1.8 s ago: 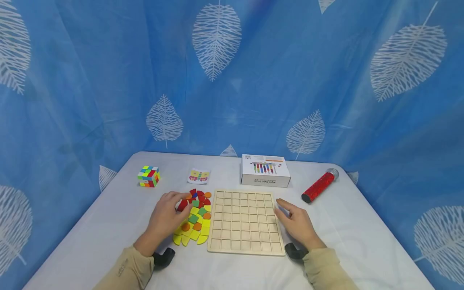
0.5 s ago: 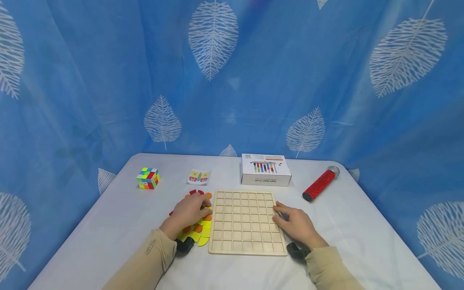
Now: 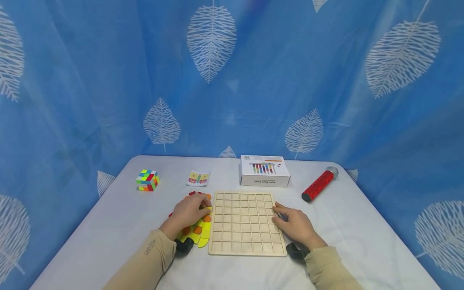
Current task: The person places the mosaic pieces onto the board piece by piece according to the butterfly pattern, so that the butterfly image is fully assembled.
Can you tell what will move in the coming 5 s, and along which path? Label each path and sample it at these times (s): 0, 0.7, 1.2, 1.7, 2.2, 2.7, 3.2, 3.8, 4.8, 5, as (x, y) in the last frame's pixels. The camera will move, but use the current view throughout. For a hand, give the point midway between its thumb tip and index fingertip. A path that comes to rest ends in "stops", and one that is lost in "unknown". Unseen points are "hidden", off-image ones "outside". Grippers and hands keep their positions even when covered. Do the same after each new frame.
left hand: (211, 212) (220, 202) (220, 206) (222, 208) (222, 208) (211, 200) (204, 190) (200, 216) stops

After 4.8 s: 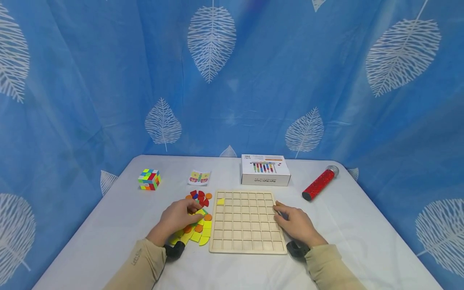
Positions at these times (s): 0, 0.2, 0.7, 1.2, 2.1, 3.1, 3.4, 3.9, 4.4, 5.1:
yellow square mosaic tile: (201, 213) (203, 213) (203, 211) (212, 204) (228, 200) stops
left hand: (204, 215) (203, 216) (204, 215) (212, 202) (227, 199) (231, 201) (231, 203) (214, 195) (206, 215) (204, 211)

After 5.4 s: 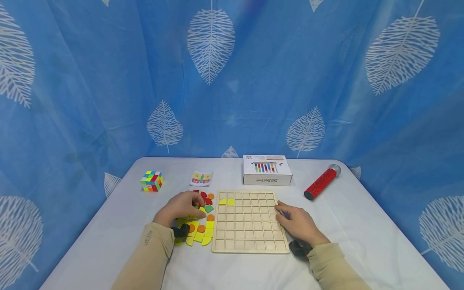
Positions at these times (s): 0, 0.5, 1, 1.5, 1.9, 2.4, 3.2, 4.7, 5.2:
yellow curved mosaic tile: (202, 210) (202, 210) (200, 211) (205, 208) (217, 200) (232, 199) (240, 204) stops
left hand: (206, 213) (205, 214) (200, 215) (206, 212) (218, 203) (232, 200) (240, 206) (235, 199) (194, 186)

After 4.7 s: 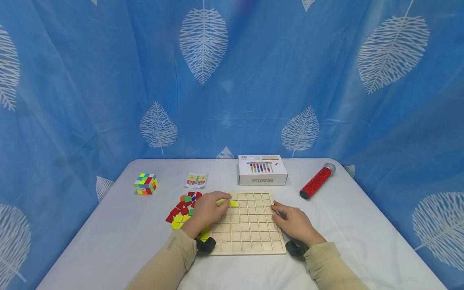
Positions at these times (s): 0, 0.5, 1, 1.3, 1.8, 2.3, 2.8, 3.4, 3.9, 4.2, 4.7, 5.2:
orange round mosaic tile: (183, 198) (183, 198) (184, 199) (184, 199) (185, 196) (197, 190) (229, 197) (243, 204) stops
left hand: (231, 200) (189, 187) (184, 199) (184, 200) (185, 194) (197, 188) (230, 196) (244, 203) stops

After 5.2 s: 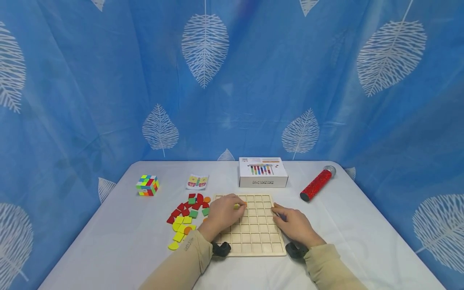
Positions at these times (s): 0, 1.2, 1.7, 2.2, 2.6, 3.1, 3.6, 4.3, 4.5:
yellow curved mosaic tile: (179, 220) (179, 220) (179, 218) (179, 219) (181, 218) (182, 218) (183, 214) (221, 214) (230, 210)
left hand: (246, 207) (177, 223) (176, 221) (178, 223) (180, 222) (181, 222) (183, 215) (221, 214) (231, 211)

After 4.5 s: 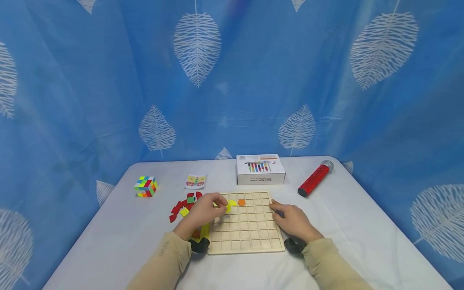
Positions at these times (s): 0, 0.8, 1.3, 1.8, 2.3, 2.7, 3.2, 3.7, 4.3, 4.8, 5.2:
yellow curved mosaic tile: (228, 209) (249, 200) stops
left hand: (228, 209) (249, 200) (252, 201) (251, 203) (223, 200) (190, 211) (190, 222) (188, 223) (188, 222) (189, 219) (190, 215)

